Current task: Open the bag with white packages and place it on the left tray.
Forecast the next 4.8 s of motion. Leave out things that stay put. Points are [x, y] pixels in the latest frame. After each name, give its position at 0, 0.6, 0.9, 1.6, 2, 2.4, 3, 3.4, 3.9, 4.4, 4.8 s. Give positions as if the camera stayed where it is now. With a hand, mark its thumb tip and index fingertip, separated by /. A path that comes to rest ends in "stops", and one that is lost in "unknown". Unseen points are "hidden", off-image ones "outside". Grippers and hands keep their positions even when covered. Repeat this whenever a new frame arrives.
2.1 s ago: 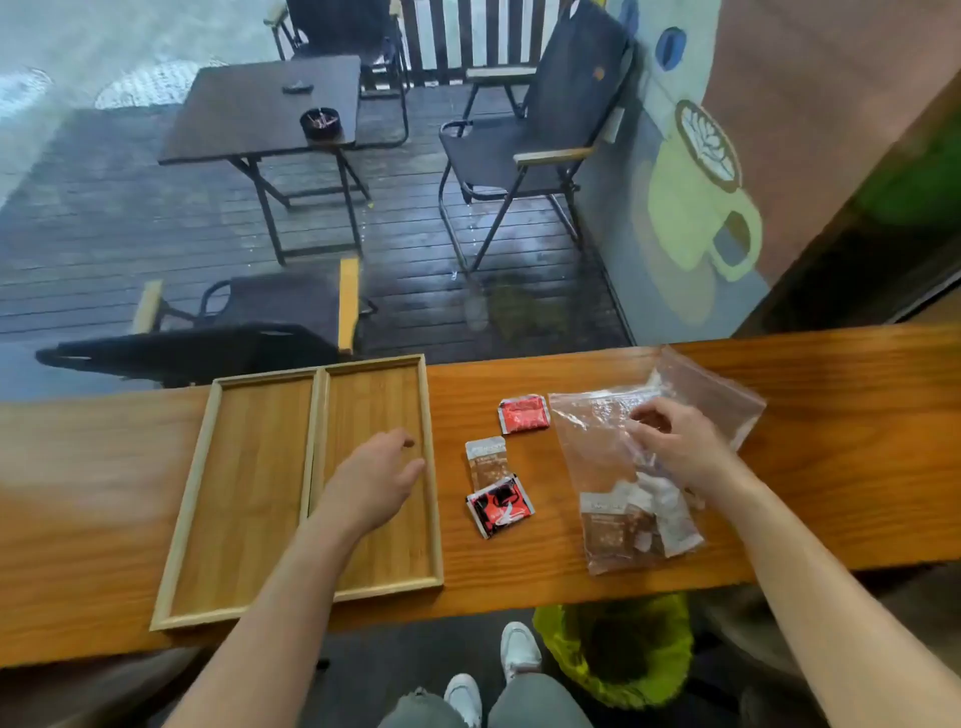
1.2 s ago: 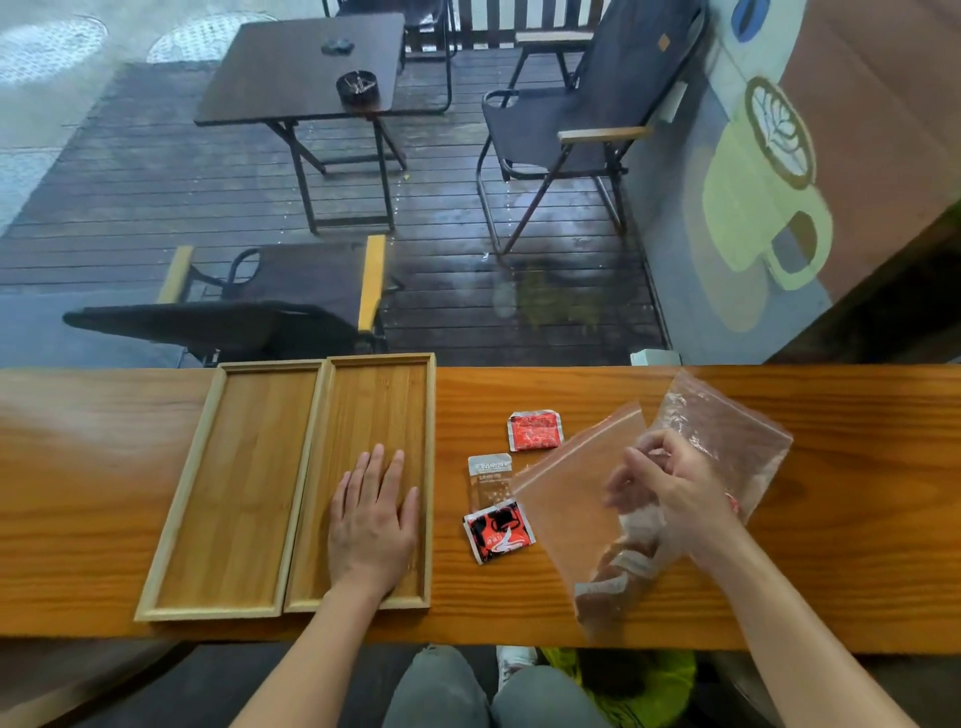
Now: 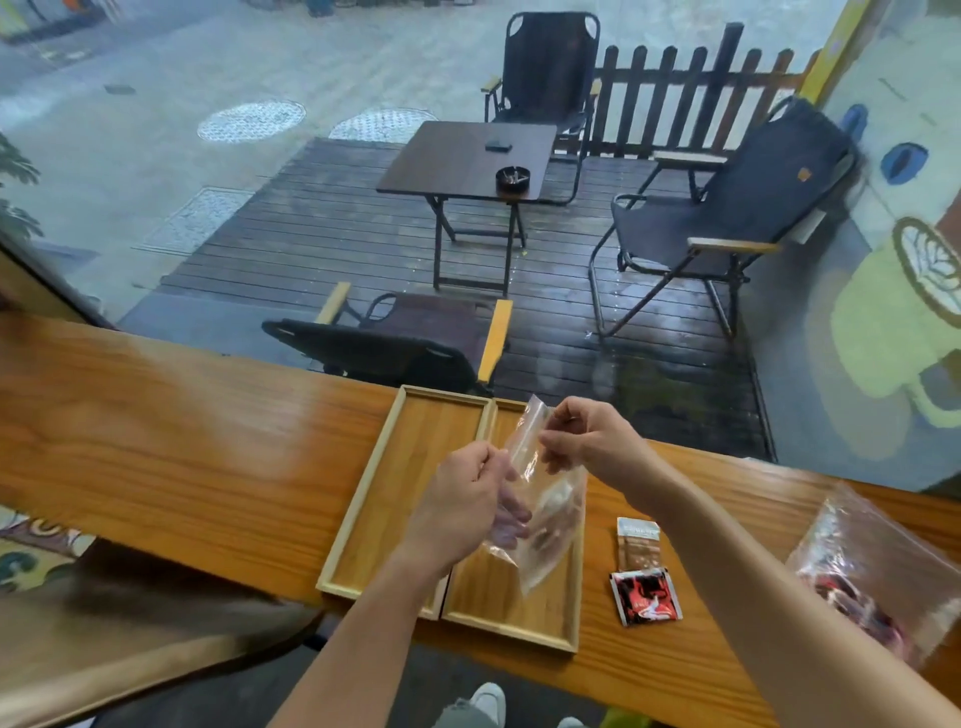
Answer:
clear zip bag for white packets: [538, 495] [536, 525] [551, 531] [554, 535] [548, 499] [555, 503] [541, 490] [538, 497] [565, 528] [564, 545] [563, 553]
bunch of white and brown packets: [550, 522] [542, 564] [555, 569] [563, 575] [562, 562] [561, 550] [565, 559] [567, 565] [571, 573] [564, 566] [554, 554]
left hand: [511, 447]/[522, 472] [530, 506]/[545, 500] [551, 500]/[560, 496] [585, 486]/[576, 505] [588, 473]/[577, 491] [571, 466]/[561, 485] [581, 516]/[585, 537] [568, 511]/[561, 510] [578, 516]/[569, 518] [562, 508]/[552, 484] [545, 482]/[519, 475]
right hand: [537, 435]/[537, 434] [527, 484]/[522, 477] [543, 498]/[537, 491] [563, 508]/[559, 504] [579, 505]/[577, 510] [580, 542]/[579, 550] [572, 526]/[579, 541] [559, 525]/[569, 520] [560, 523]/[567, 535] [566, 530]/[579, 522] [582, 492]/[599, 531]

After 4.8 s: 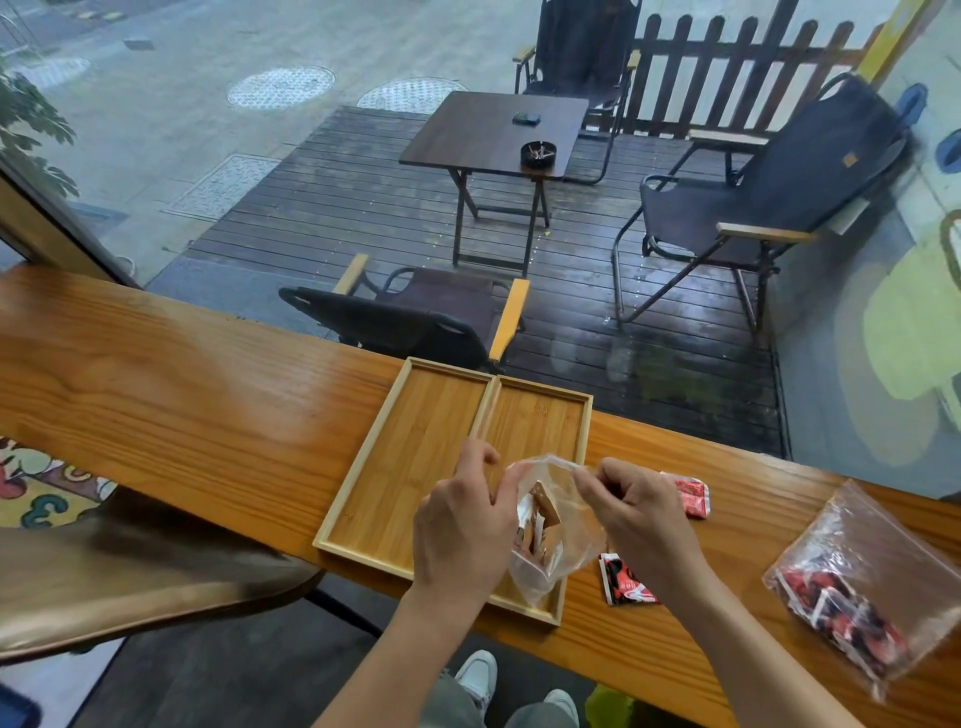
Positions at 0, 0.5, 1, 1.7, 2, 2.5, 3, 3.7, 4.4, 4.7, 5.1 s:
clear zip bag for white packets: [547, 528] [539, 499] [511, 509] [389, 486] [399, 460] [423, 470] [392, 460] [375, 507] [389, 508] [389, 511] [385, 489]
bunch of white and brown packets: [538, 528] [531, 509] [509, 518] [417, 515] [421, 511] [439, 524] [417, 496] [407, 477] [419, 471] [422, 473] [411, 468]
left hand: [533, 457]/[509, 449] [558, 531]/[547, 515] [490, 495]/[482, 487] [352, 438]/[346, 449] [353, 408]/[342, 388] [400, 544]/[380, 488] [364, 501]/[359, 502] [351, 528]/[358, 537] [370, 506]/[375, 520] [387, 479]/[379, 508] [361, 467]/[367, 481]
right hand: [572, 470]/[584, 509] [546, 493]/[553, 436] [566, 505]/[569, 502] [433, 445]/[435, 443] [431, 414]/[458, 352] [462, 563]/[472, 519] [451, 523]/[449, 529] [437, 556]/[441, 551] [444, 490]/[441, 508] [447, 492]/[445, 512] [445, 461]/[428, 488]

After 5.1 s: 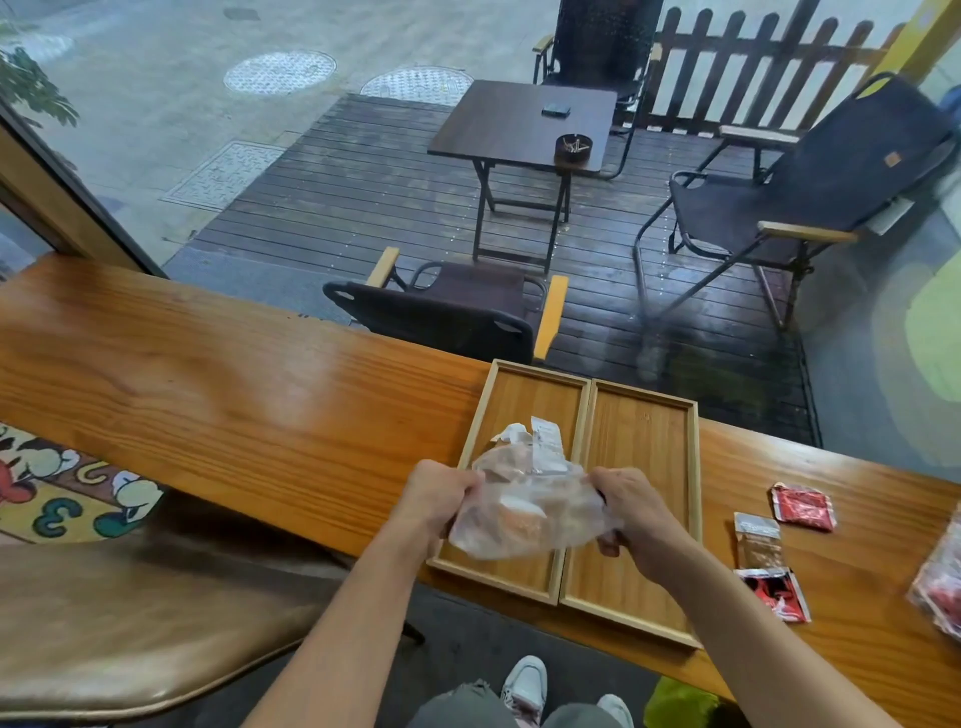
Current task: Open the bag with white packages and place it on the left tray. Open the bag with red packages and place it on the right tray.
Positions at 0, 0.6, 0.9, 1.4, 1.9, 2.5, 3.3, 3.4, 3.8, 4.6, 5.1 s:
clear zip bag for white packets: [532, 507] [537, 463] [593, 505] [840, 536] [914, 614] stops
clear zip bag for red packets: [940, 578] [940, 578] [940, 578] [940, 578] [940, 578] [938, 590] [939, 454] [831, 443] [623, 479] [651, 498] [646, 493]
bunch of red and black packets: [943, 605] [943, 605] [943, 605] [943, 605] [943, 605] [957, 626] outside [895, 514] [679, 538] stops
left hand: [483, 481]/[488, 495] [470, 448]/[485, 467] [547, 454]/[542, 489] [710, 505]/[681, 468] [680, 536]/[651, 481] [675, 535]/[650, 481] [677, 530]/[655, 480] [668, 512]/[649, 485] [670, 458]/[660, 463] [702, 466]/[698, 479] [743, 459]/[702, 482]
right hand: [580, 475]/[567, 504] [593, 448]/[586, 475] [632, 457]/[618, 481] [895, 536]/[894, 539] outside outside outside outside [700, 446]/[696, 464] [696, 472]/[694, 466] [701, 509]/[705, 514]

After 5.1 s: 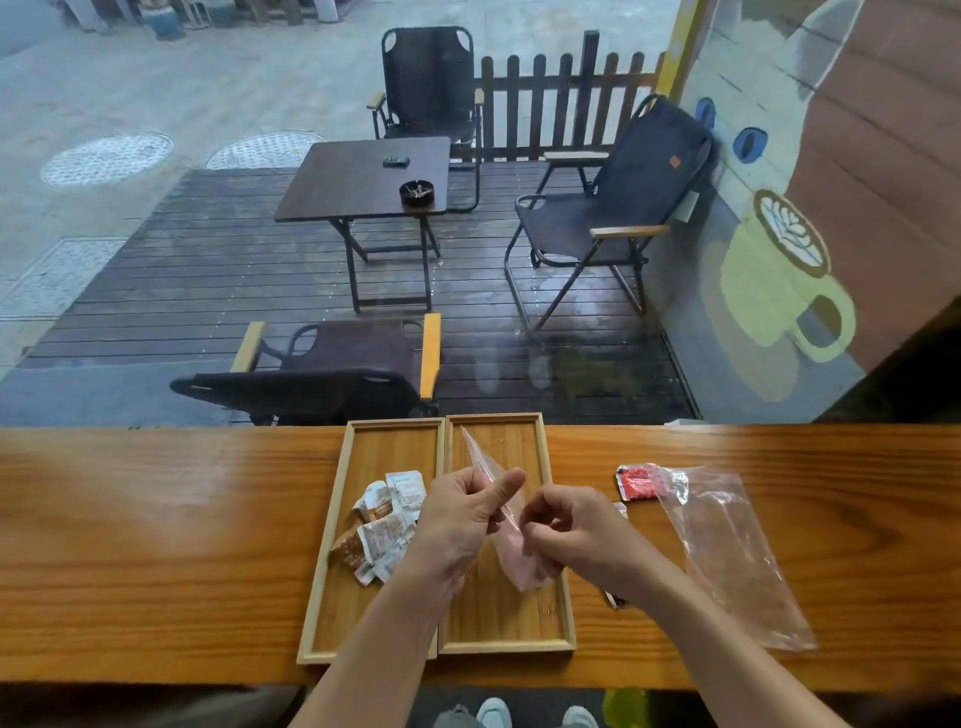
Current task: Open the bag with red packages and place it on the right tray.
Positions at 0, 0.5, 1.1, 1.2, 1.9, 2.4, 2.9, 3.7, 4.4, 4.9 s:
clear zip bag for red packets: [508, 513] [503, 502] [507, 512] [508, 521] [519, 546] [535, 517] [517, 527] [495, 543] [514, 540] [525, 538]
bunch of red and black packets: [521, 558] hidden hidden hidden [518, 564] [519, 552] [502, 570] [496, 593] [502, 594] [507, 587]
left hand: [529, 473]/[511, 501] [531, 530]/[536, 549] [529, 549]/[530, 537] [529, 545]/[536, 531] [518, 516]/[509, 519] [580, 564]/[522, 493] [510, 537]/[512, 521] [457, 473]/[443, 442] [487, 625]/[470, 554] [471, 633]/[479, 613]
right hand: [514, 527]/[513, 533] [512, 546]/[517, 564] [509, 560]/[523, 560] [515, 541]/[523, 554] [528, 520]/[545, 547] [550, 486]/[555, 529] [542, 555]/[541, 526] [523, 468]/[524, 461] [521, 638]/[544, 537] [544, 617]/[536, 574]

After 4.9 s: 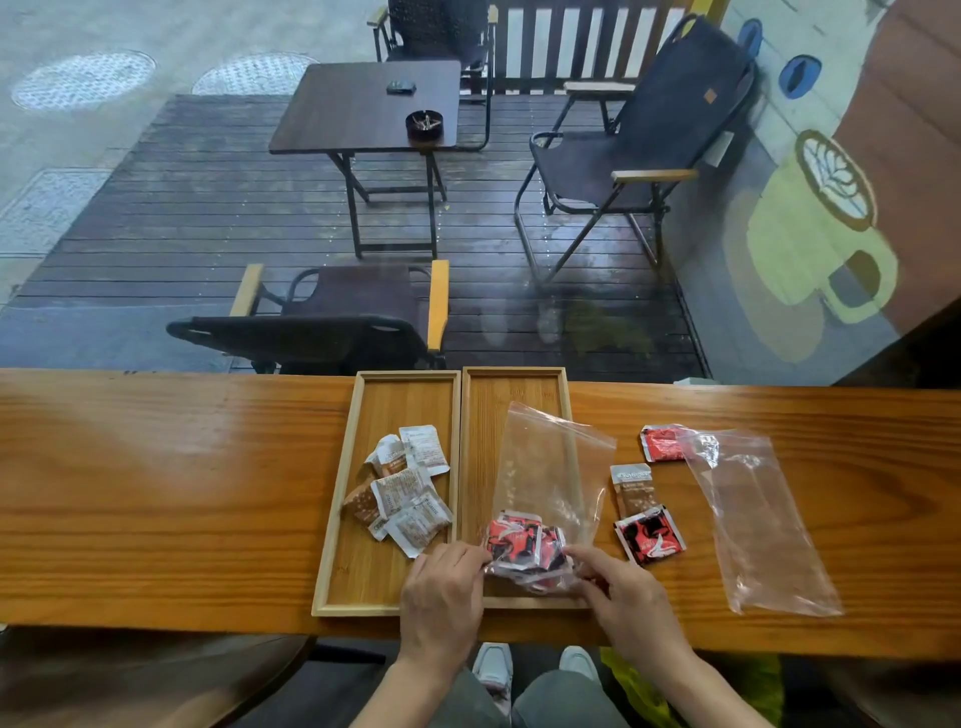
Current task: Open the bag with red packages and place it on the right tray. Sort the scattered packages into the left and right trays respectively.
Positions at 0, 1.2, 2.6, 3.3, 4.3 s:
clear zip bag for red packets: [547, 498] [527, 519] [606, 455] [817, 538] [842, 535]
bunch of red and black packets: [526, 546] [514, 445] [511, 436] stops
left hand: [489, 590]/[498, 571] [486, 498]/[493, 526] [561, 442]/[570, 461] [567, 515]/[527, 471] [643, 464]/[637, 439]
right hand: [565, 578]/[557, 534] [570, 488]/[567, 518] [673, 431]/[660, 438] [887, 539]/[875, 530] [652, 509]/[659, 476]

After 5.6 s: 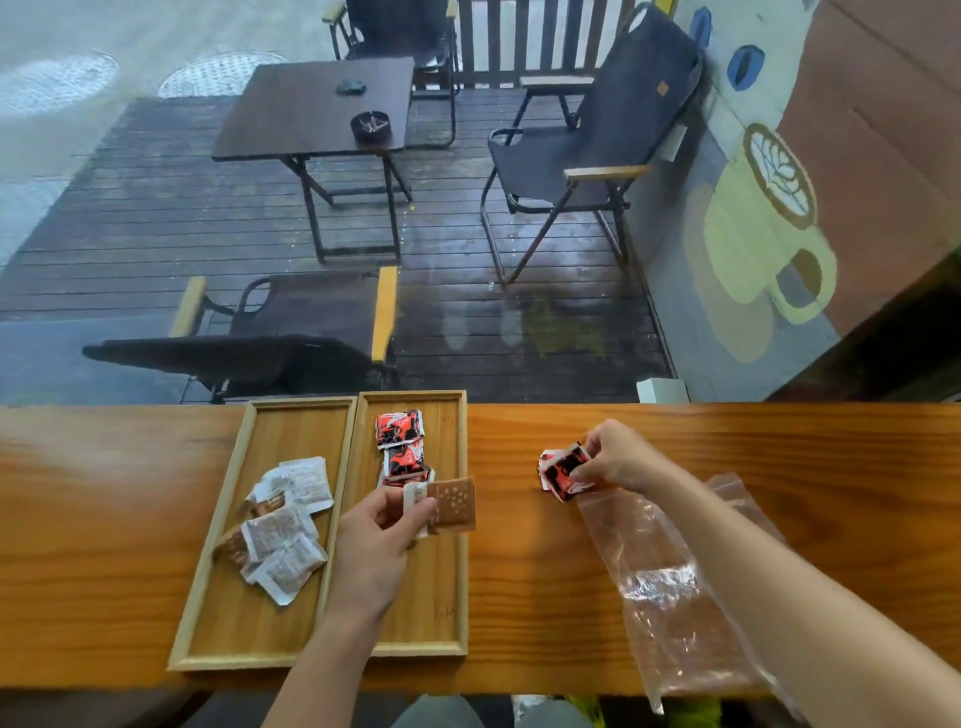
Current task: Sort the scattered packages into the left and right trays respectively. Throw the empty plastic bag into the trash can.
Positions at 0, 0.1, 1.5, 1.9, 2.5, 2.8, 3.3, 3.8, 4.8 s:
clear zip bag for red packets: [743, 548] [743, 548] [743, 548] [743, 548] [743, 548] [721, 565] [710, 562] [736, 527] [651, 592]
brown and white packet: [441, 506] [423, 511] [281, 581] [291, 589] [282, 589] stops
black and red packet: [569, 471] [562, 480] [378, 554] [385, 569] stops
red packet: [551, 467] [552, 464] [389, 585] [400, 592] stops
left hand: [432, 498]/[436, 496] [415, 505]/[418, 505] [257, 581]/[258, 580] [265, 581]/[253, 574] [455, 531]/[440, 495] [581, 536]/[561, 491] [591, 556]/[553, 498] [581, 551]/[543, 510] [582, 553]/[548, 512]
right hand: [568, 478]/[580, 470] [562, 481]/[575, 471] [378, 557]/[378, 539] [391, 553]/[400, 547] [576, 533]/[600, 488] [748, 567]/[780, 527] [754, 558]/[794, 539] [806, 534]/[803, 545] [687, 602]/[685, 585]

